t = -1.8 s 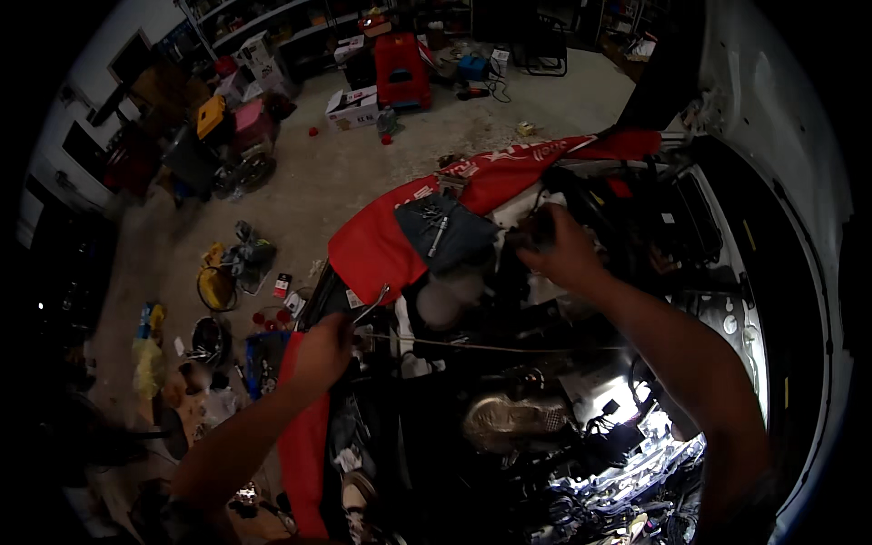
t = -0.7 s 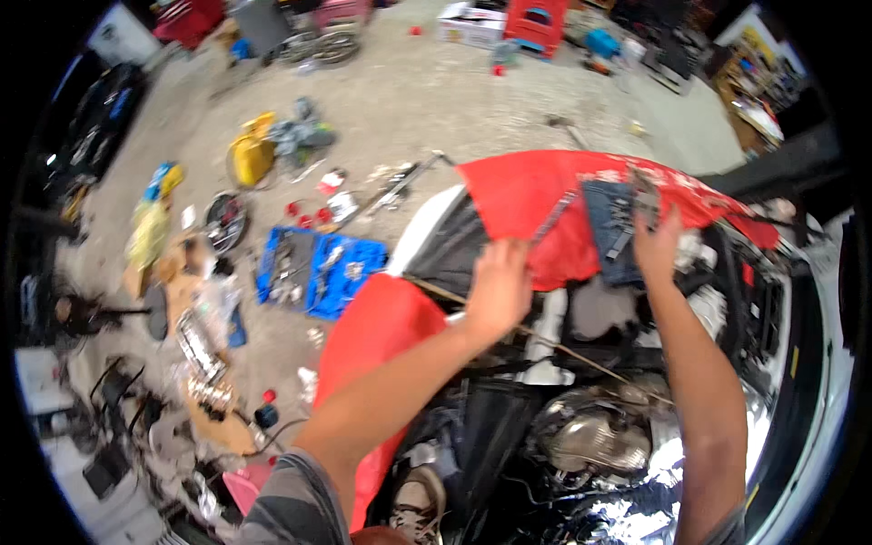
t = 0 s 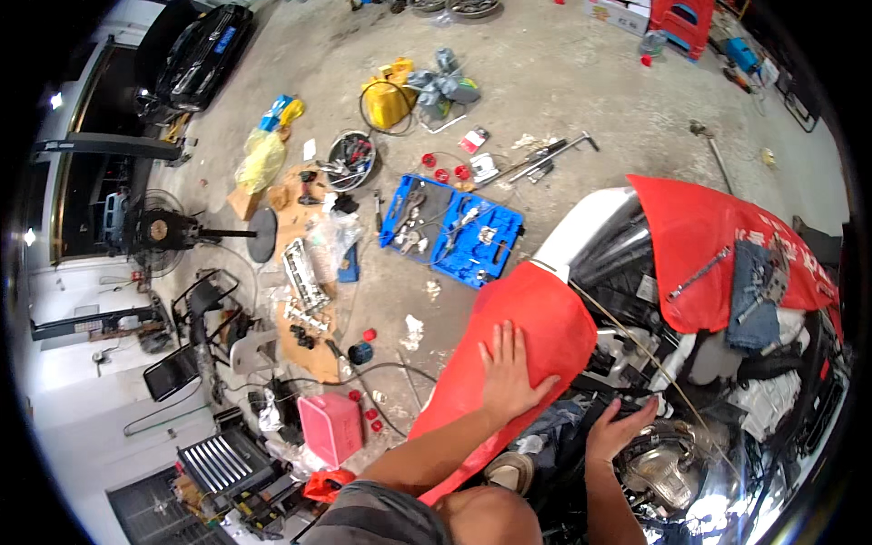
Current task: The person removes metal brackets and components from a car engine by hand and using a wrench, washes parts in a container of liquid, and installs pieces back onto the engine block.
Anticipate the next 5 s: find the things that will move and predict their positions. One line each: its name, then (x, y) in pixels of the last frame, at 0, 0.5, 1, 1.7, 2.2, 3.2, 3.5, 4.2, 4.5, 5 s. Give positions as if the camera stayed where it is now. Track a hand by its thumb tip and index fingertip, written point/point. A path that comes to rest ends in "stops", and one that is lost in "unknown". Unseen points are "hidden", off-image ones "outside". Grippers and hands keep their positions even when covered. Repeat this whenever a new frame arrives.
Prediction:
metal bracket plate with holes: (775, 272) (775, 272) (775, 272) (775, 272) (762, 240) (545, 186) (436, 300) (435, 199) (431, 201) hidden
left hand: (553, 377)/(513, 328) (558, 357)/(515, 318) (542, 361)/(520, 314) (439, 257)/(454, 221) (766, 204)/(753, 188) (540, 172)/(552, 169) (426, 291)/(433, 291) (433, 194)/(434, 194) (417, 202)/(418, 194) (392, 213)/(392, 215)
right hand: (621, 399)/(656, 395) (616, 414)/(644, 403) (624, 421)/(647, 414) (454, 456)/(472, 470) (502, 428)/(524, 436) (772, 302)/(780, 314) (449, 329)/(473, 333) (431, 225)/(447, 221) (416, 257)/(434, 252) (309, 431)/(312, 436)

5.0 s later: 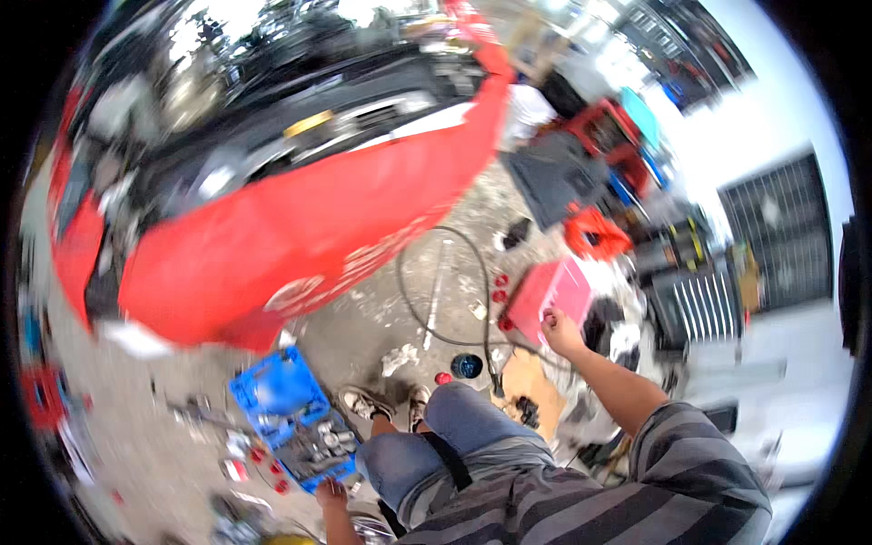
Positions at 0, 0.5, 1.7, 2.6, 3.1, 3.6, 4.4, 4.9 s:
black square engine cover: hidden (558, 317) (538, 309) (566, 294) (549, 289) (541, 290) (648, 315) (647, 347)
black square engine cover: hidden (548, 316) (548, 316) (548, 316) (542, 317) (545, 317) (640, 320) (656, 331)
left hand: (314, 476)/(318, 475) (312, 325)/(317, 330) (535, 324)/(535, 318) (555, 280)/(549, 292) (545, 272)/(546, 285) (541, 272)/(540, 282) (623, 303)/(630, 324) (612, 300)/(638, 321)
right hand: (544, 324)/(547, 315) (499, 542)/(495, 542) (521, 317)/(535, 313) (559, 302)/(565, 292) (544, 313)/(550, 322) (540, 312)/(547, 320) (647, 330)/(647, 303) (654, 350)/(663, 311)

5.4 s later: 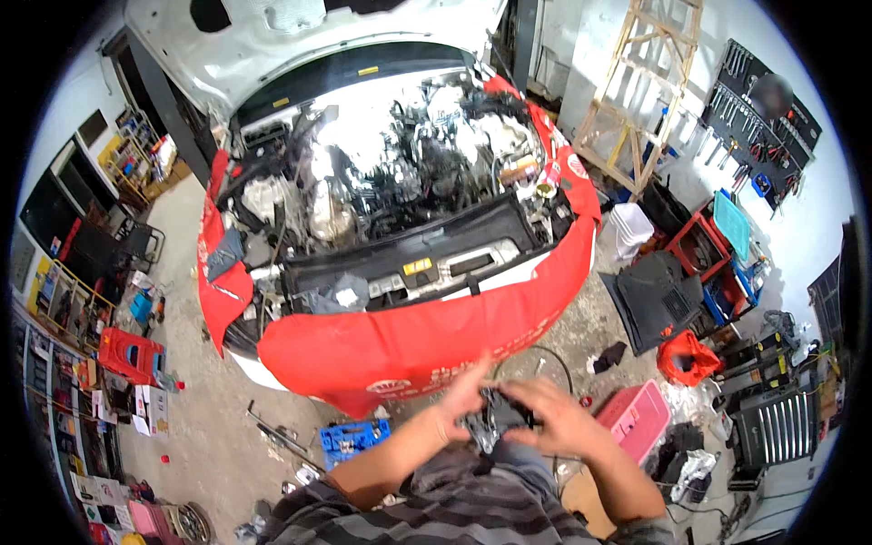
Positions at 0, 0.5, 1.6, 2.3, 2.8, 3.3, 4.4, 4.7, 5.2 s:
black square engine cover: (484, 426) (487, 321) (381, 301) (352, 300) (353, 326) (359, 354) hidden hidden hidden
black square engine cover: (508, 410) (521, 299) (483, 313) (523, 199) (410, 156) (397, 200) (403, 208) (383, 149) (366, 124)
left hand: (479, 348)/(524, 386) (463, 279)/(509, 286) (374, 293)/(378, 290) (356, 310)/(344, 291) (354, 330)/(347, 315) (364, 358)/(352, 345) (353, 285)/(347, 275) (356, 294)/(349, 281) (349, 253)/(347, 247)
right hand: (510, 437)/(506, 382) (529, 325)/(524, 261) (480, 329)/(486, 302) (516, 211)/(526, 191) (409, 163)/(402, 144) (407, 205)/(387, 196) (414, 211)/(393, 211) (392, 149)/(377, 150) (367, 130)/(363, 124)

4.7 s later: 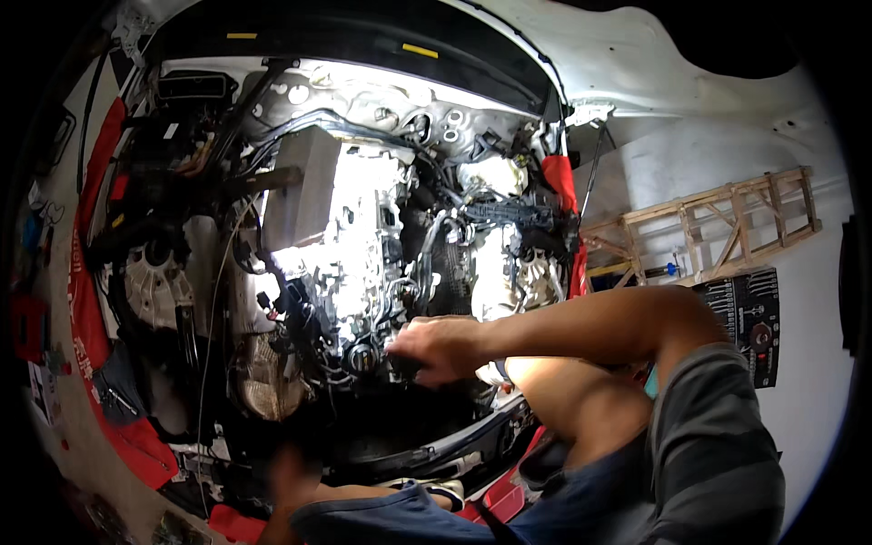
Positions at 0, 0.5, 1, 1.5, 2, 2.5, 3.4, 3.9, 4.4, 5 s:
black square engine cover: hidden hidden hidden (387, 267) (382, 228) (403, 218) (407, 202) (405, 203) (404, 204) (396, 201)
black square engine cover: (403, 361) (373, 168) (344, 185) (343, 187) (350, 176) stops
left hand: (302, 465)/(292, 442) (313, 471)/(307, 450) (396, 342)/(381, 322) (388, 258)/(373, 245) (386, 223)/(373, 220) (405, 214)/(391, 215) (393, 205)/(382, 197) (399, 208)/(387, 193) (397, 206)/(385, 195) (389, 202)/(379, 190)
right hand: (420, 378)/(390, 347) (371, 184)/(368, 160) (343, 208)/(336, 172) (343, 205)/(343, 181) (359, 181)/(351, 169) (421, 231)/(409, 197) (408, 219)/(415, 194) (401, 212)/(407, 192) (399, 223)/(409, 196) (400, 197)/(398, 209)

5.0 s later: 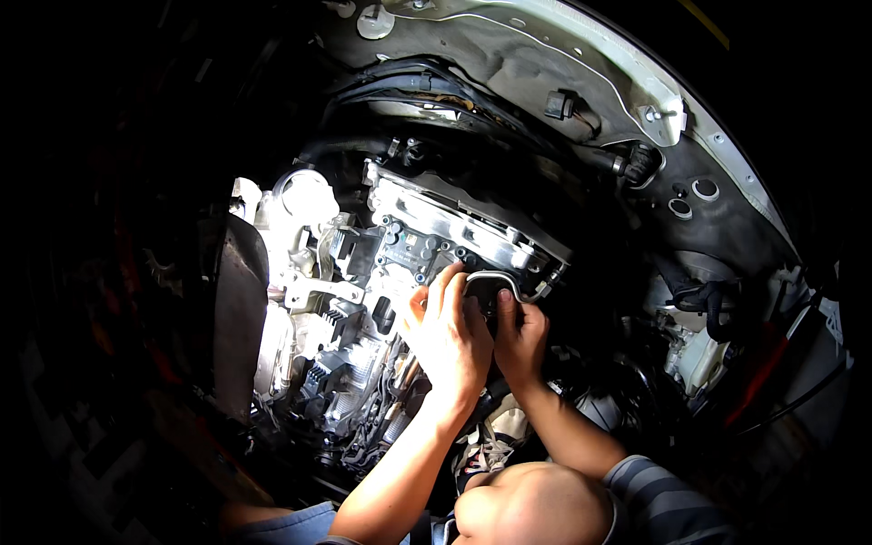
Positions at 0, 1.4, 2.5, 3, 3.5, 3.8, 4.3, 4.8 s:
handful of dark bolts: hidden hidden (144, 314) (157, 293) (154, 290) (149, 299) (139, 309) (161, 385)
left hand: (469, 303)/(460, 274) (452, 405)/(463, 381) (150, 331)/(139, 322) (157, 289)/(156, 282) (157, 291)/(156, 281) (150, 294)/(149, 290) (132, 302)/(137, 296) (151, 370)/(154, 367)
right hand: (503, 291)/(496, 300) (499, 285)/(506, 303) outside/(681, 544) unknown

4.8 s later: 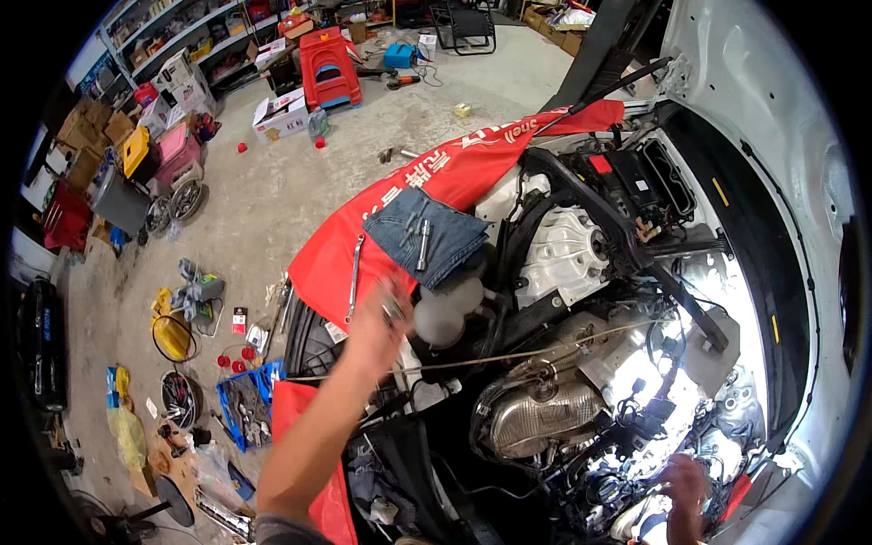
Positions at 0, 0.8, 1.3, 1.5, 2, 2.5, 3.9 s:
handful of dark bolts: (391, 311) (511, 472) (688, 434) (714, 422) (748, 405) (686, 426) (685, 445)
left hand: (385, 279)/(397, 281) (471, 468)/(504, 428) (773, 421)/(769, 408) (781, 399)/(779, 400) (744, 393)/(747, 405) (682, 413)/(681, 419) (689, 427)/(690, 437)
right hand: (677, 471)/(672, 459) (570, 439)/(542, 476) (804, 440)/(814, 430) (812, 411)/(818, 401) (759, 386)/(762, 384) (694, 411)/(696, 406) (686, 405)/(687, 413)

